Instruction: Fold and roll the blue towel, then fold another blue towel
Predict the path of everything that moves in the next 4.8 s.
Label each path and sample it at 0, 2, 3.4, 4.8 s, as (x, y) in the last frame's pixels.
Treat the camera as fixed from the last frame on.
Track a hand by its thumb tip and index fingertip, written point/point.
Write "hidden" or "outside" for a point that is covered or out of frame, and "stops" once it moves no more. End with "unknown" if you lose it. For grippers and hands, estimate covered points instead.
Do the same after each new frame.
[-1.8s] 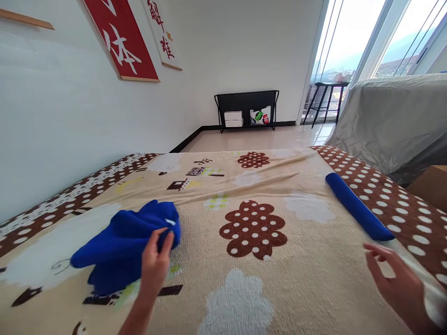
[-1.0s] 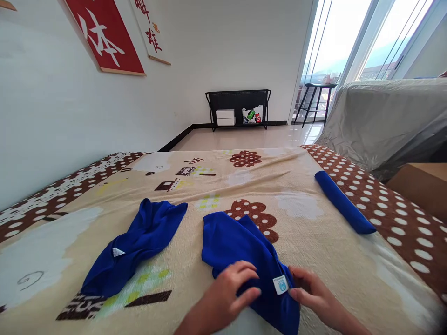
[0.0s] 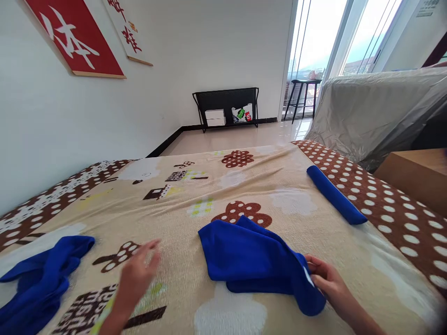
blue towel: (257, 261) (240, 275) (243, 261) (242, 256)
right hand: (304, 276)/(296, 268) (363, 202)/(367, 195) (249, 215)/(245, 206) unknown

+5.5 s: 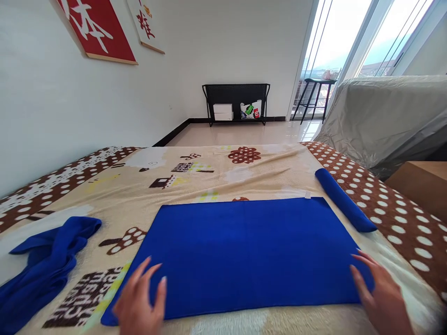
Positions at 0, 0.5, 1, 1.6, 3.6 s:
left hand: (182, 272)/(182, 250) (242, 286)/(245, 258) (156, 284)/(157, 259) (246, 216)/(246, 203) (185, 261)/(191, 243)
right hand: (335, 268)/(338, 244) (264, 277)/(260, 251) (337, 270)/(339, 244) (250, 214)/(246, 204) unknown

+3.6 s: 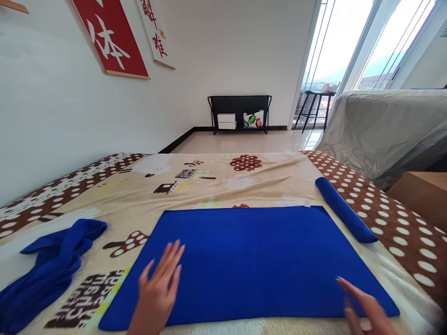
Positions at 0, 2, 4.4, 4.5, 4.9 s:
blue towel: (246, 261) (287, 226) (250, 270) stops
left hand: (184, 266)/(191, 248) (147, 155)/(133, 152) unknown

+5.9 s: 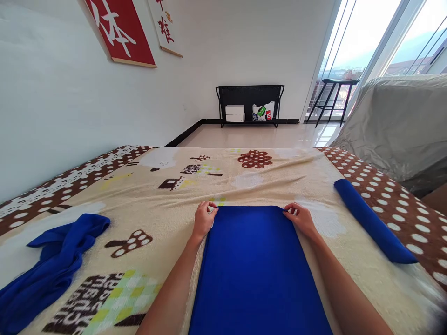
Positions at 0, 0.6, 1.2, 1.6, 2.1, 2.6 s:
left hand: (217, 208)/(216, 209) (213, 212)/(211, 213) (215, 209)/(215, 208) (219, 205)/(216, 208) (219, 205)/(219, 204) (246, 220)/(246, 206)
right hand: (284, 211)/(284, 210) (278, 208)/(282, 212) (285, 211)/(285, 210) (282, 203)/(286, 206) (282, 201)/(286, 203) (257, 219)/(256, 206)

